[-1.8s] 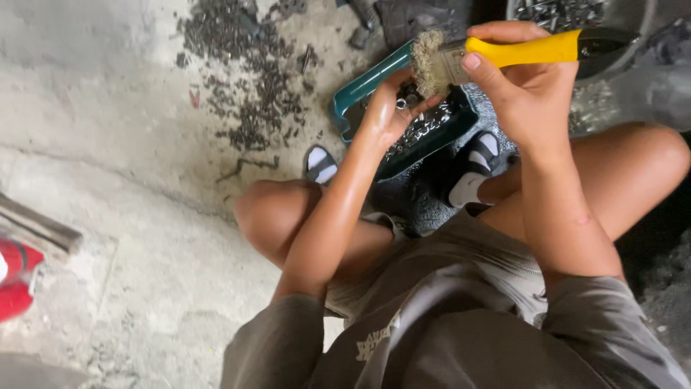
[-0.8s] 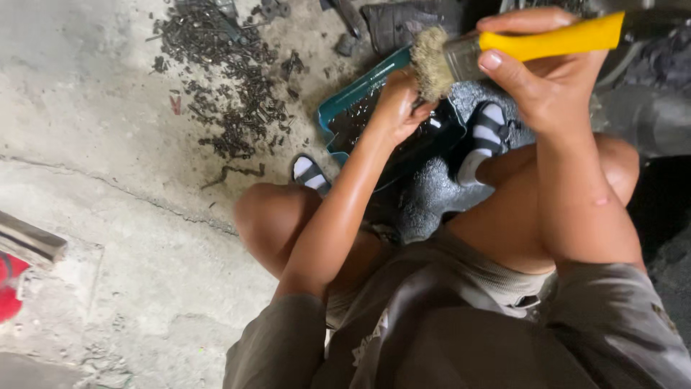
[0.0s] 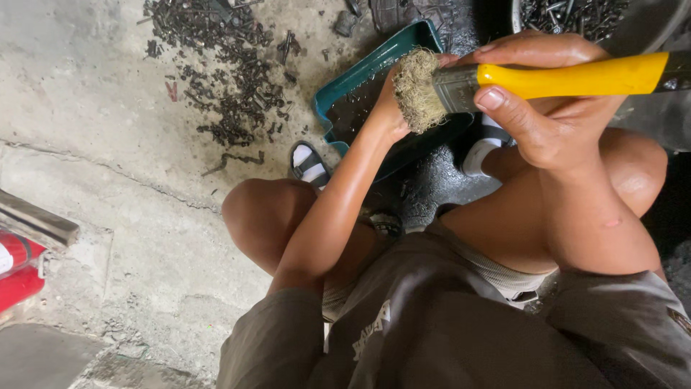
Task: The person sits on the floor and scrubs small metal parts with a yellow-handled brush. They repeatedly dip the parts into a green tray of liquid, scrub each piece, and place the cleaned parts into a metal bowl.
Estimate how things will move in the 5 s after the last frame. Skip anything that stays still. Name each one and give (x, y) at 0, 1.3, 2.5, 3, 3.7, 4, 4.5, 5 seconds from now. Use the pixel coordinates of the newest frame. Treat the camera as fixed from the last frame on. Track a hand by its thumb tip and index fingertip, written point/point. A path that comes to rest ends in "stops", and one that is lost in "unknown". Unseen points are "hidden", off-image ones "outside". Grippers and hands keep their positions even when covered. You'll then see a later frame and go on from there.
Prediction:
yellow-handled paintbrush: (534, 82) hidden (394, 116) (436, 174) (427, 241) (436, 229) (450, 224) (444, 217)
handful of small metal nuts and bolts: hidden (367, 95) (349, 122) (381, 128) (384, 135) (387, 136) hidden hidden
left hand: (435, 62)/(449, 61) (364, 71)/(369, 88) (344, 94)/(352, 113) (384, 105)/(395, 113) (388, 107)/(400, 113) (397, 106)/(395, 131) (408, 106)/(416, 120) (403, 102)/(414, 109)

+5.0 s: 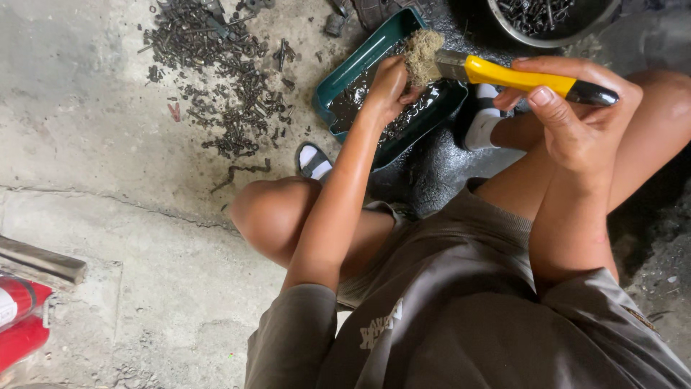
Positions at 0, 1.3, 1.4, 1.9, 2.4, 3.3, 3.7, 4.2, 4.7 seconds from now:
yellow-handled paintbrush: (499, 75) hidden hidden (463, 53) (504, 59) (536, 68) (619, 43) (549, 35) (493, 43)
handful of small metal nuts and bolts: hidden hidden hidden (387, 93) (390, 79) hidden hidden (424, 90) hidden
left hand: (411, 57)/(422, 61) (380, 58)/(387, 76) (379, 62)/(386, 79) (387, 74)/(392, 87) (395, 46)/(404, 67) (425, 58)/(414, 90) (428, 63)/(421, 95) (429, 65)/(444, 77) (419, 64)/(437, 69)
right hand: (532, 89)/(527, 59) (376, 98)/(374, 85) (376, 94)/(380, 89) (489, 36)/(482, 49) (568, 66)/(542, 67) (605, 74)/(574, 76) (650, 49)/(616, 69) (645, 27)/(606, 30) (541, 38)/(519, 36)

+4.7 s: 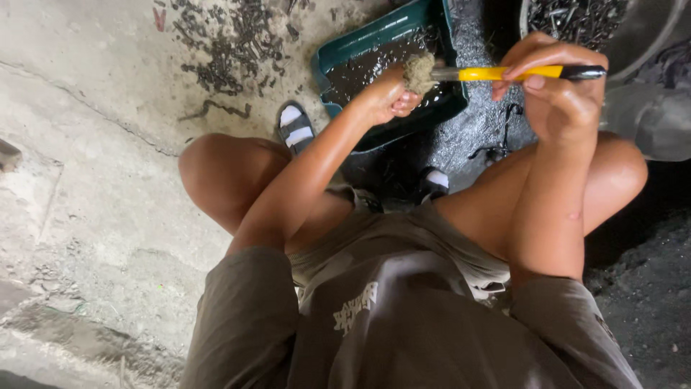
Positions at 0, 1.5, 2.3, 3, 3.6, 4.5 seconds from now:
yellow-handled paintbrush: (488, 73) (488, 84) (507, 78) (528, 83) (510, 88) outside
handful of small metal nuts and bolts: hidden (413, 63) (409, 88) (413, 88) (416, 92) (489, 80)
left hand: (422, 63)/(438, 75) (423, 35)/(421, 54) (429, 46)/(438, 74) (433, 54)/(440, 80) (435, 66)/(434, 81) (505, 50)/(517, 48)
right hand: (535, 87)/(515, 75) (535, 98)/(512, 91) (568, 93)/(540, 78) (590, 96)/(559, 84) (564, 97)/(539, 86) outside

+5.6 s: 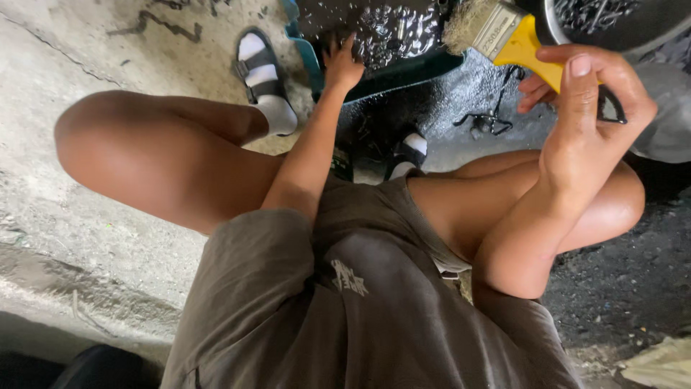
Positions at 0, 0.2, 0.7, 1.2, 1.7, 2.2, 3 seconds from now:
yellow-handled paintbrush: (531, 54) (530, 48) (529, 35) (535, 16) (516, 33) (520, 63) (592, 204)
left hand: (365, 44)/(357, 13) (368, 39)/(362, 18) (395, 25)/(391, 2) (408, 68)/(403, 59) (402, 76)/(391, 82) (386, 20)/(381, 51) (376, 21)/(410, 39)
right hand: (583, 62)/(559, 67) (578, 58)/(552, 68) (574, 47)/(549, 55) (563, 29)/(540, 37) (551, 39)/(528, 42) (609, 67)/(572, 72) outside/(655, 248)

